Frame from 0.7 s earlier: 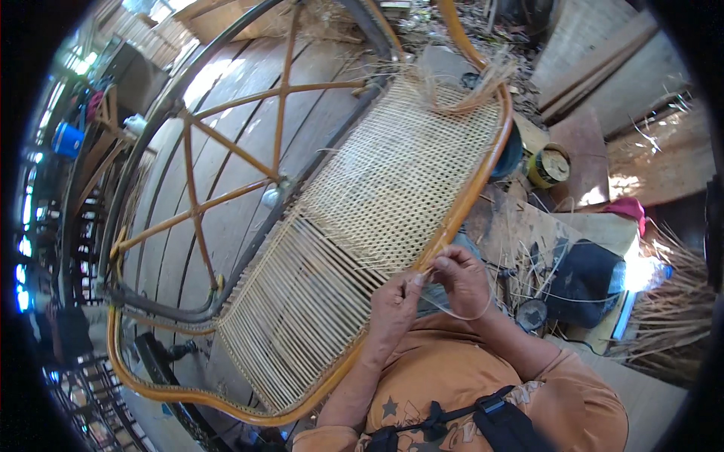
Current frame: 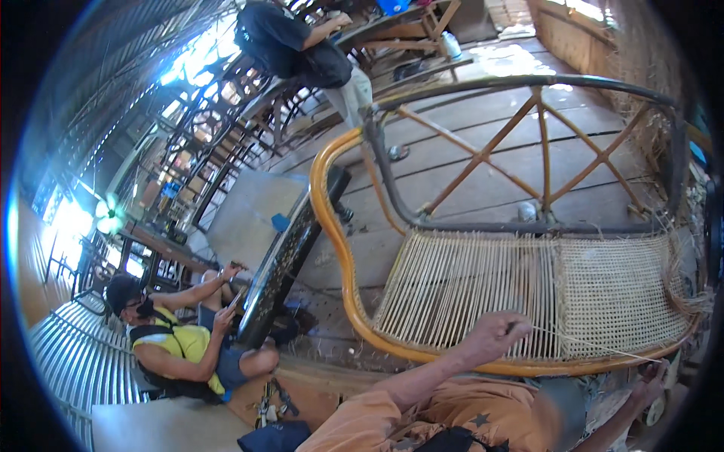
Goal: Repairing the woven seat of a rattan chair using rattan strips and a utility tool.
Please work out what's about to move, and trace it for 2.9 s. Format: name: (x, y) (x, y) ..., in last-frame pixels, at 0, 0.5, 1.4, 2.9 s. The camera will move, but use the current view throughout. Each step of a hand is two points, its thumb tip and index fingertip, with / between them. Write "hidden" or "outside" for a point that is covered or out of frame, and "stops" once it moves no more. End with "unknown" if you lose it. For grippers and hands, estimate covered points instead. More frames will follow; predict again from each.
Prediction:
thin rattan strip: (588, 344) (576, 308) (584, 342) (597, 415)
left hand: (528, 328)/(525, 330) (484, 267)/(485, 273) (580, 339)/(574, 335) (580, 414)/(575, 414)
right hand: (663, 365)/(664, 361) (653, 359)/(655, 353) (598, 337)/(594, 335) outside

